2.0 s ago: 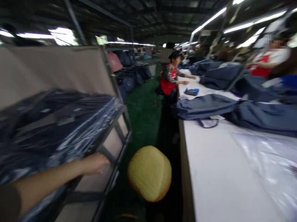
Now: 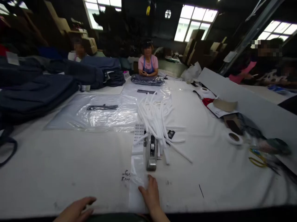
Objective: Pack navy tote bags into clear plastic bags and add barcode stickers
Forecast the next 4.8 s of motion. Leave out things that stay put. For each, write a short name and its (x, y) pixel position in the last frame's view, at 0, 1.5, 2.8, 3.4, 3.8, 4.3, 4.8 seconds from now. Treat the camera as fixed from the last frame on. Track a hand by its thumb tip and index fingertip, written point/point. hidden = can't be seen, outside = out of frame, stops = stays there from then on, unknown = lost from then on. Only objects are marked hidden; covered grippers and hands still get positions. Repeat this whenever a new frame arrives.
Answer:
long white barcode sticker sheet: (138, 159) (125, 166) (133, 154) (133, 151) (134, 158) (127, 170) (129, 174)
left hand: (98, 200)/(100, 195) (141, 173)/(132, 170) (117, 148)/(119, 146) (124, 142)/(127, 152) (134, 145)/(137, 146) (121, 182)/(123, 182) (111, 186)/(116, 191)
right hand: (143, 187)/(148, 175) (142, 172)/(139, 174) (133, 162)/(142, 149) (132, 161)/(133, 161) (134, 167)/(135, 168) (136, 161)/(139, 160) (129, 172)/(133, 165)

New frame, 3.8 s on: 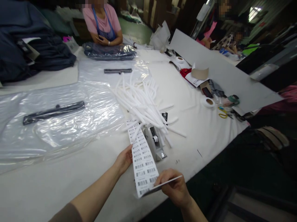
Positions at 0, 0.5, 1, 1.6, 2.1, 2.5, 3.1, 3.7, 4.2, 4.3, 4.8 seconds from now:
long white barcode sticker sheet: (144, 164) (139, 177) (143, 180) (150, 171) (148, 163) (126, 188) (70, 221) outside (116, 189) (107, 189) (108, 188)
left hand: (134, 147)/(137, 146) (140, 197)/(140, 192) (131, 207)/(139, 207) (138, 142)/(137, 145) unknown
right hand: (161, 187)/(161, 186) (147, 166)/(147, 161) (143, 181)/(142, 168) (162, 192)/(156, 184) (160, 191)/(154, 188) (153, 214)/(145, 210) outside/(82, 216) (84, 210)/(91, 202) (156, 161)/(152, 158) (146, 166)/(146, 155) (118, 180)/(115, 174)

